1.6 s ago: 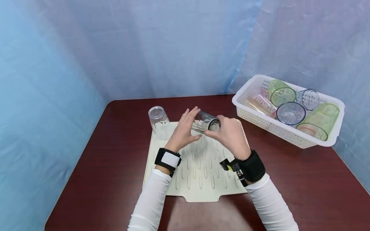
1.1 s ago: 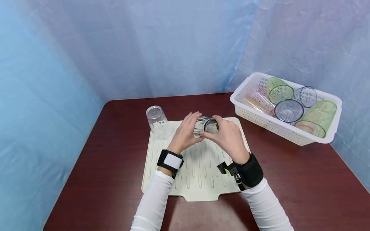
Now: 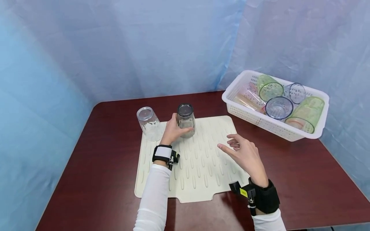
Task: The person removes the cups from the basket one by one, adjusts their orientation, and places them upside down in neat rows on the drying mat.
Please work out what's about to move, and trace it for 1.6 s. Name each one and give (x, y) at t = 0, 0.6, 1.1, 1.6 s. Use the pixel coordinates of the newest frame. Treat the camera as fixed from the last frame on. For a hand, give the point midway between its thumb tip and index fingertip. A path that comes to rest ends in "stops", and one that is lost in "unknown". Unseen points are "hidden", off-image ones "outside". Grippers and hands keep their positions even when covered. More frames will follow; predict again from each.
left hand: (188, 122) (184, 113) (198, 94) (242, 114)
right hand: (224, 142) (254, 134) (328, 104) (319, 103)

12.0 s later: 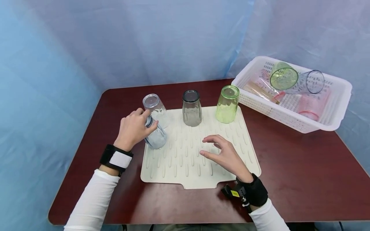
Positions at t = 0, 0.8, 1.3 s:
right hand: (203, 147) (210, 141) unknown

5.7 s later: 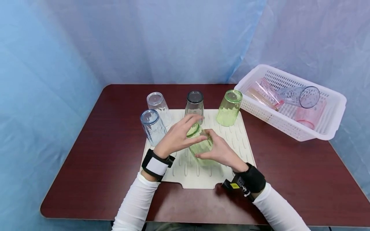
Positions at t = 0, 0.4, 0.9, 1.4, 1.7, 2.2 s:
green tumbler: (200, 144) (200, 142) (196, 129) stops
left hand: (205, 128) (206, 127) (205, 120) (206, 120) (209, 118) unknown
right hand: (200, 143) (203, 139) (226, 138) (241, 133) (278, 116) unknown

